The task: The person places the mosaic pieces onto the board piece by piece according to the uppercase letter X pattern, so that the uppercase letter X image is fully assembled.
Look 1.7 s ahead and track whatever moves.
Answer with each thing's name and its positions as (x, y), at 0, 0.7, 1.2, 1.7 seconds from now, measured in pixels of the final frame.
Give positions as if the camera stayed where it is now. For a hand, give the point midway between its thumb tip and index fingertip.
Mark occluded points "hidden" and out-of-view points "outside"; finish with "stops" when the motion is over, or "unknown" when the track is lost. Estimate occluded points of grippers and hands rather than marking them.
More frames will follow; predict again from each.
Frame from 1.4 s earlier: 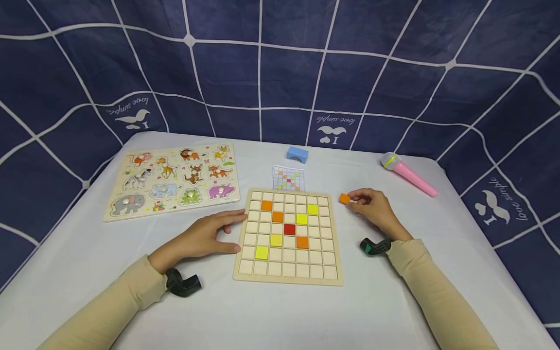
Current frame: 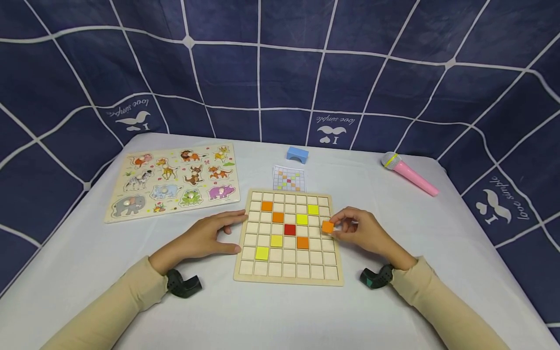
orange square mosaic tile: (327, 227) (320, 248) (318, 254) (316, 257)
right hand: (332, 233) (322, 253) (320, 261) (319, 263)

